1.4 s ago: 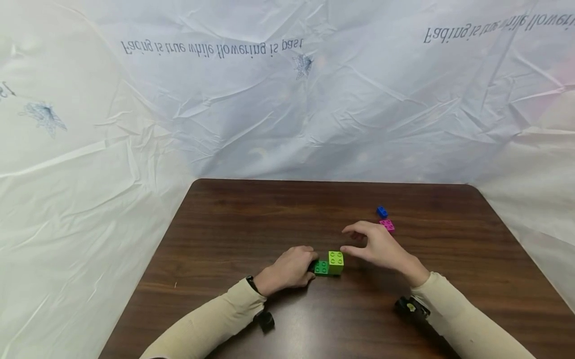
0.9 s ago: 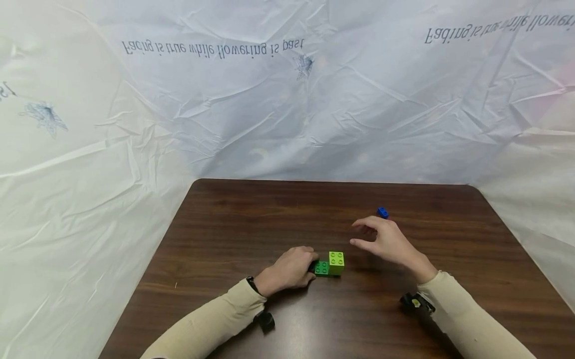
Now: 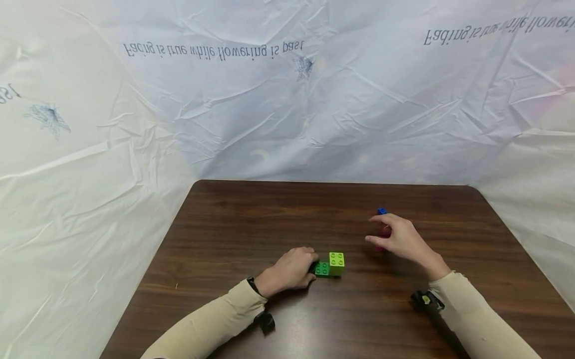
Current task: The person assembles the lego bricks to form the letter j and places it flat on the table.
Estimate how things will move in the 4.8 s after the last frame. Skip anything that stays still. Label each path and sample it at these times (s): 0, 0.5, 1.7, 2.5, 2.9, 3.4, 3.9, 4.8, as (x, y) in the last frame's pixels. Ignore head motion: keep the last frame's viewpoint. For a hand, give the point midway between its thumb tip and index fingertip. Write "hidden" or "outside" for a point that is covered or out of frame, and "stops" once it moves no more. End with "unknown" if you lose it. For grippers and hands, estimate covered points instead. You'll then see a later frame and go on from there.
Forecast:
pink square lego brick: (382, 242) (382, 242) (382, 242) (382, 244) (381, 243) (376, 239) (371, 238) (357, 242)
right hand: (371, 230) (377, 233) (378, 245) (381, 248) (379, 245) (374, 243) (369, 241) (353, 246)

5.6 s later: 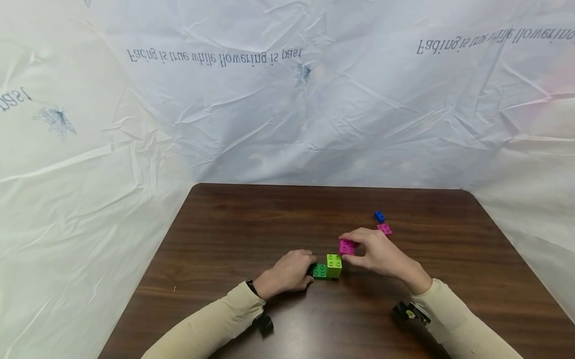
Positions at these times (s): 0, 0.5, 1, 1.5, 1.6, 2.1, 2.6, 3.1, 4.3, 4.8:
pink square lego brick: (347, 247) (344, 251) (345, 254) (343, 255) (342, 256) (340, 256) (337, 256) stops
right hand: (343, 251) (340, 255) (342, 258) (340, 259) (339, 259) (337, 261) (334, 260) stops

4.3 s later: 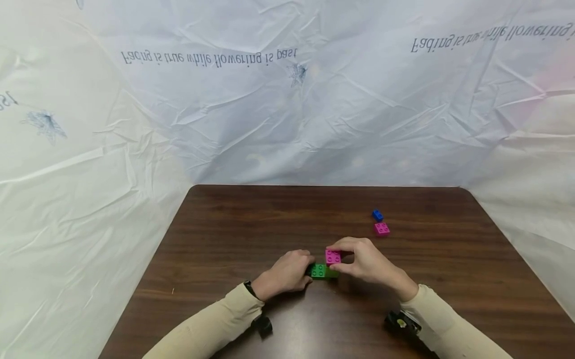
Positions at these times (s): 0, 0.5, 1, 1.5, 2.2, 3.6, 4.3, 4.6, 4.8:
right hand: (331, 262) (330, 263) (330, 262) (331, 263) (330, 262) (353, 228) (372, 217) (376, 216) (379, 217)

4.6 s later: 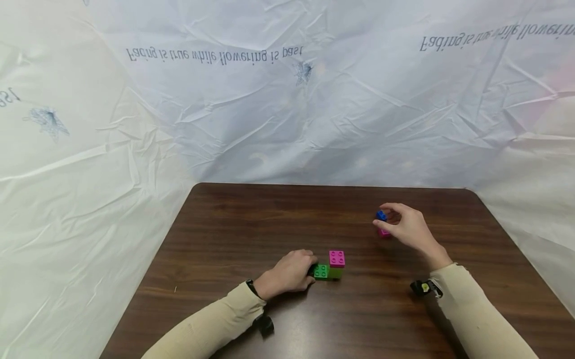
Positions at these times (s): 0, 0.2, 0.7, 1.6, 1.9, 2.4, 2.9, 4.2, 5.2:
right hand: (381, 217) (383, 218) (389, 220) (394, 230) (394, 232) (396, 235) (390, 233) (390, 232) (384, 227)

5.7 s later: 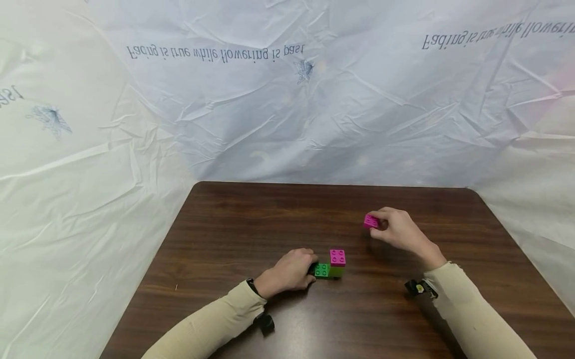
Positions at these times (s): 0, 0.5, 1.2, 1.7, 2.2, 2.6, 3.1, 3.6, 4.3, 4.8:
pink square lego brick: (371, 221) (362, 222) (350, 231) (344, 236) (342, 244) (341, 248) (339, 251) stops
right hand: (374, 224) (364, 225) (351, 233) (344, 241) (341, 248) (341, 253) (340, 257) stops

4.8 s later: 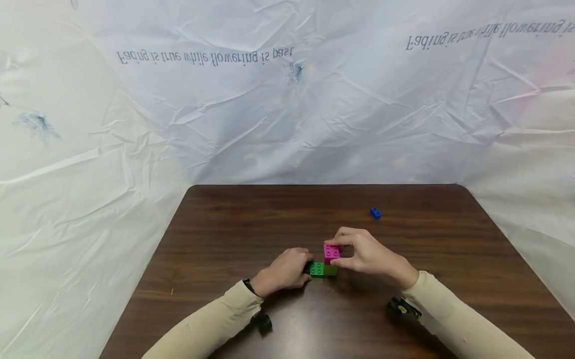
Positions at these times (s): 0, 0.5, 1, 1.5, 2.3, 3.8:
green, lime and black lego assembly: (323, 268) (324, 266) (323, 264) (323, 261) (321, 258) (321, 255)
pink square lego brick: (331, 260) (331, 252) (329, 245) (328, 238) (325, 232) (325, 232)
pink square lego brick: (332, 250) (331, 242) (330, 235) (330, 229) (325, 224) (324, 226)
left hand: (314, 275) (314, 273) (316, 267) (313, 262) (311, 261) (312, 258)
right hand: (330, 256) (330, 247) (329, 237) (330, 231) stops

